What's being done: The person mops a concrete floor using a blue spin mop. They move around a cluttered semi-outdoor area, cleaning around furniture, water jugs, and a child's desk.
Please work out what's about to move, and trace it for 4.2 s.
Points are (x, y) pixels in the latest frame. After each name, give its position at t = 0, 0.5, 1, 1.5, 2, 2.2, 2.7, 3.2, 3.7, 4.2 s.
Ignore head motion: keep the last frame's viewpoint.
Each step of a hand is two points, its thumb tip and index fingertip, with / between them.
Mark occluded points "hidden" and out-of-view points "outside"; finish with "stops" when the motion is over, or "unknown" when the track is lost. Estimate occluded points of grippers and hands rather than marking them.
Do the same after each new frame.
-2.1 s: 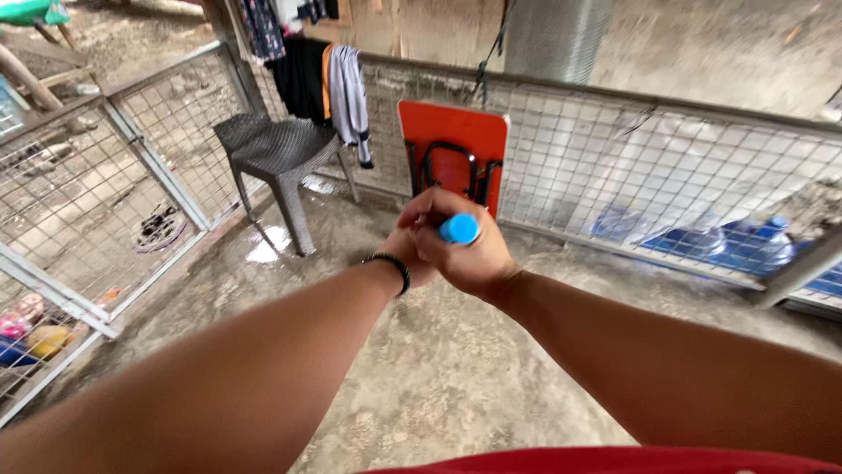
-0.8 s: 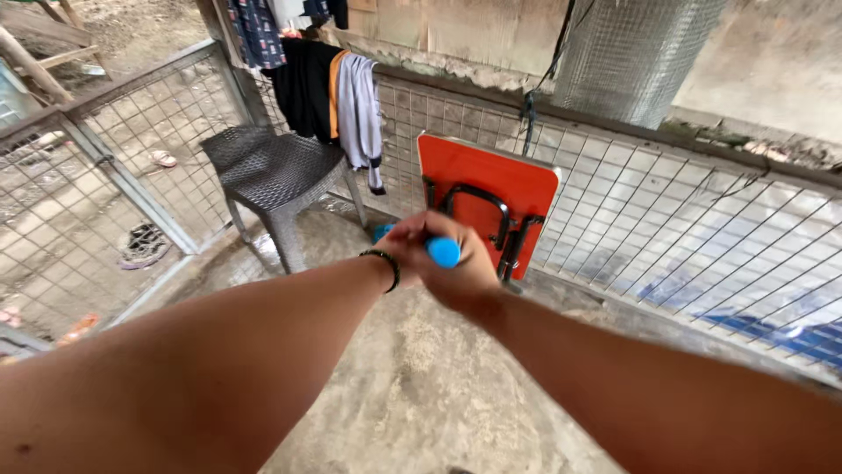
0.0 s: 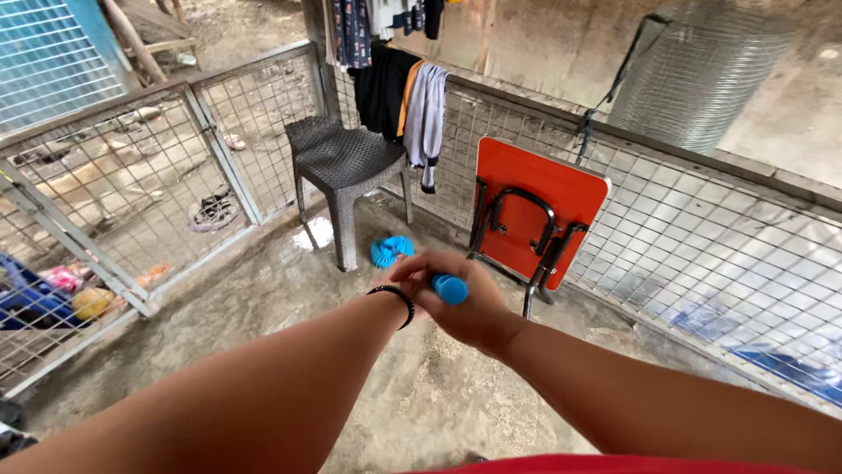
blue spin mop: (418, 273) (437, 271) (459, 301) (492, 345) (651, 331) (608, 296) (566, 176) (495, 126) (393, 137) (333, 186)
red folding table: (533, 220) (533, 220) (533, 220) (533, 220) (533, 220) (533, 220) (533, 220) (533, 220) (492, 206) (476, 193)
left hand: (449, 282)/(448, 269) (493, 279)/(483, 283) (465, 348)/(470, 295) (510, 366)/(540, 357) (690, 335)/(638, 359) (623, 303)/(595, 306) (573, 195)/(560, 197) (503, 134)/(490, 138) (410, 134)/(403, 143) (347, 171)/(353, 185)
right hand: (407, 295)/(396, 281) (419, 216)/(391, 203) (440, 311)/(437, 302) (471, 358)/(471, 346) (712, 293)/(705, 254) (630, 276)/(619, 253) (573, 116)/(569, 129) (527, 121)/(532, 119) (512, 195)/(515, 181) (488, 178)/(493, 174)

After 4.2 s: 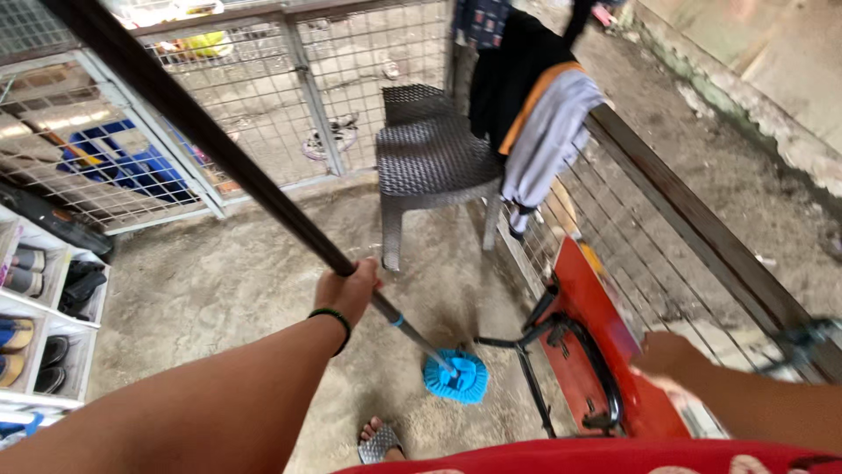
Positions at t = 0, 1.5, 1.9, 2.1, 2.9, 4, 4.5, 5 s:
blue spin mop: (342, 267) (238, 104) (252, 112) (258, 120) (294, 134) outside outside outside
red folding table: (599, 355) (355, 136) (333, 132) (329, 137) hidden hidden hidden hidden
left hand: (376, 255)/(379, 274) (250, 91)/(252, 116) (269, 103)/(270, 131) (277, 110)/(276, 138) (350, 169)/(343, 175) outside outside outside
right hand: (628, 361)/(645, 356) (353, 117)/(364, 117) (323, 120)/(338, 117) (324, 127)/(325, 105) outside unknown

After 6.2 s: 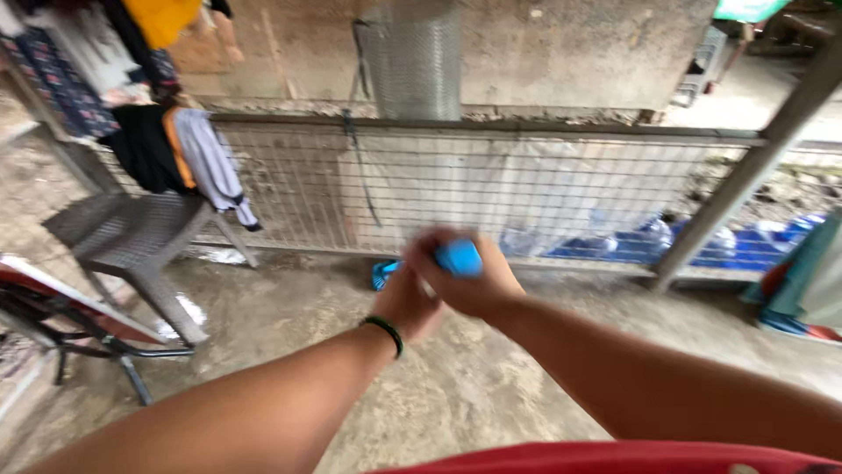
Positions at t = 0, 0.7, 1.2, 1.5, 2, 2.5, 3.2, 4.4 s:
blue spin mop: (428, 266) (440, 273) (466, 270) (486, 242) (485, 277) (525, 264) (599, 260) (641, 224)
left hand: (453, 284)/(445, 248) (460, 278)/(462, 267) (475, 278)/(483, 268) (502, 270)/(509, 258) (503, 292)/(508, 282) (543, 285)/(546, 272) (576, 311)/(565, 259) (601, 326)/(602, 287)
right hand: (411, 257)/(412, 252) (427, 277)/(420, 264) (453, 260)/(443, 254) (468, 231)/(458, 223) (481, 281)/(464, 273) (510, 254)/(509, 247) (599, 237)/(599, 229) (615, 203)/(613, 192)

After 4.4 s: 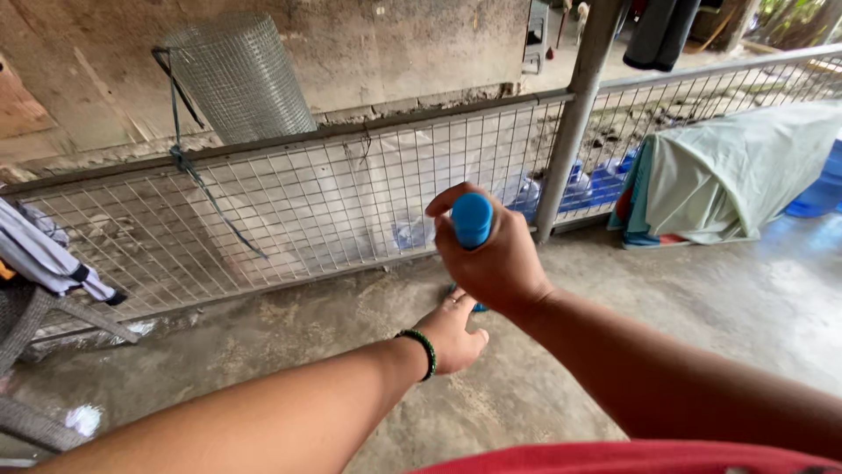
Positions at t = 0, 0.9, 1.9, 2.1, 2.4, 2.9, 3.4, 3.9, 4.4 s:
blue spin mop: (471, 244) (510, 257) (561, 252) (546, 268) (498, 308) (431, 428) (576, 342) (539, 279) (567, 136)
left hand: (483, 336)/(481, 294) (499, 307)/(517, 277) (505, 326)/(507, 312) (542, 315)/(529, 265) (513, 298)/(511, 293) (432, 365)/(454, 363) (564, 350)/(558, 347) (538, 282)/(532, 275) (562, 151)/(548, 158)
right hand: (443, 227)/(437, 216) (495, 238)/(494, 228) (539, 250)/(540, 247) (508, 241)/(525, 264) (470, 337)/(503, 347) outside (599, 403)/(636, 393) (572, 302)/(579, 289) (604, 99)/(590, 86)

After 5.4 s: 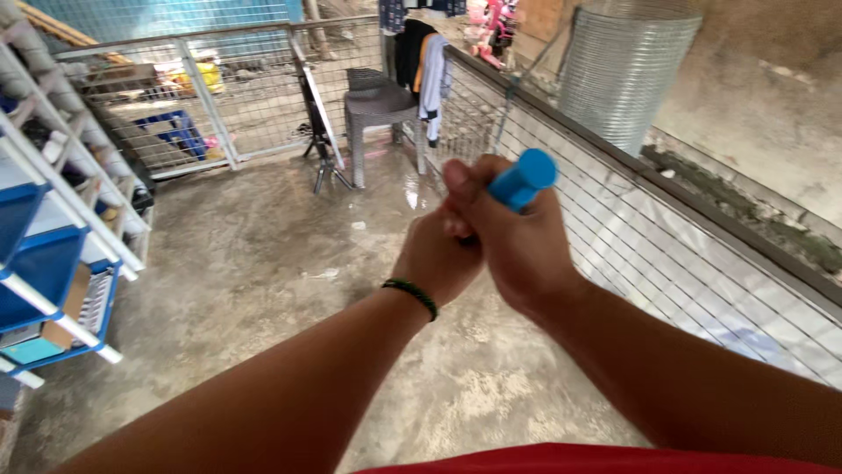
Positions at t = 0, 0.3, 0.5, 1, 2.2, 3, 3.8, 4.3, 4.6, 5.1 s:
blue spin mop: (470, 234) (366, 251) (316, 245) (217, 275) (93, 183) outside outside outside outside outside
left hand: (478, 229)/(471, 221) (411, 252)/(418, 237) (349, 242)/(352, 242) (269, 286)/(290, 281) (141, 188)/(141, 190) outside outside outside outside outside
right hand: (457, 176)/(461, 200) (374, 238)/(382, 248) (274, 196)/(296, 225) (200, 302)/(215, 303) (52, 156)/(68, 159) outside outside outside outside outside

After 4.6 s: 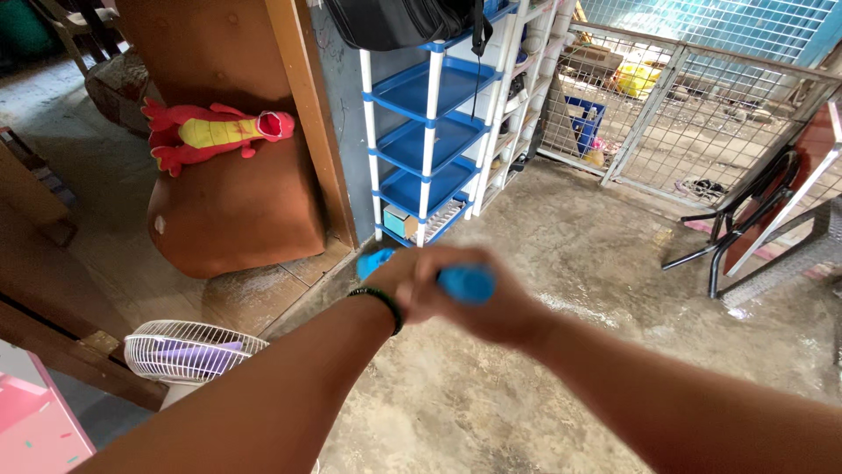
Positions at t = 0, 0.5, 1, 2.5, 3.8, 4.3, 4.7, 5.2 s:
blue spin mop: (421, 274) (415, 329) (497, 448) (533, 460) outside outside hidden hidden
left hand: (458, 286)/(462, 276) (444, 330)/(441, 320) (519, 410)/(510, 380) (544, 416)/(553, 390) outside outside unknown
right hand: (403, 298)/(427, 306) (404, 380)/(438, 379) outside outside outside unknown

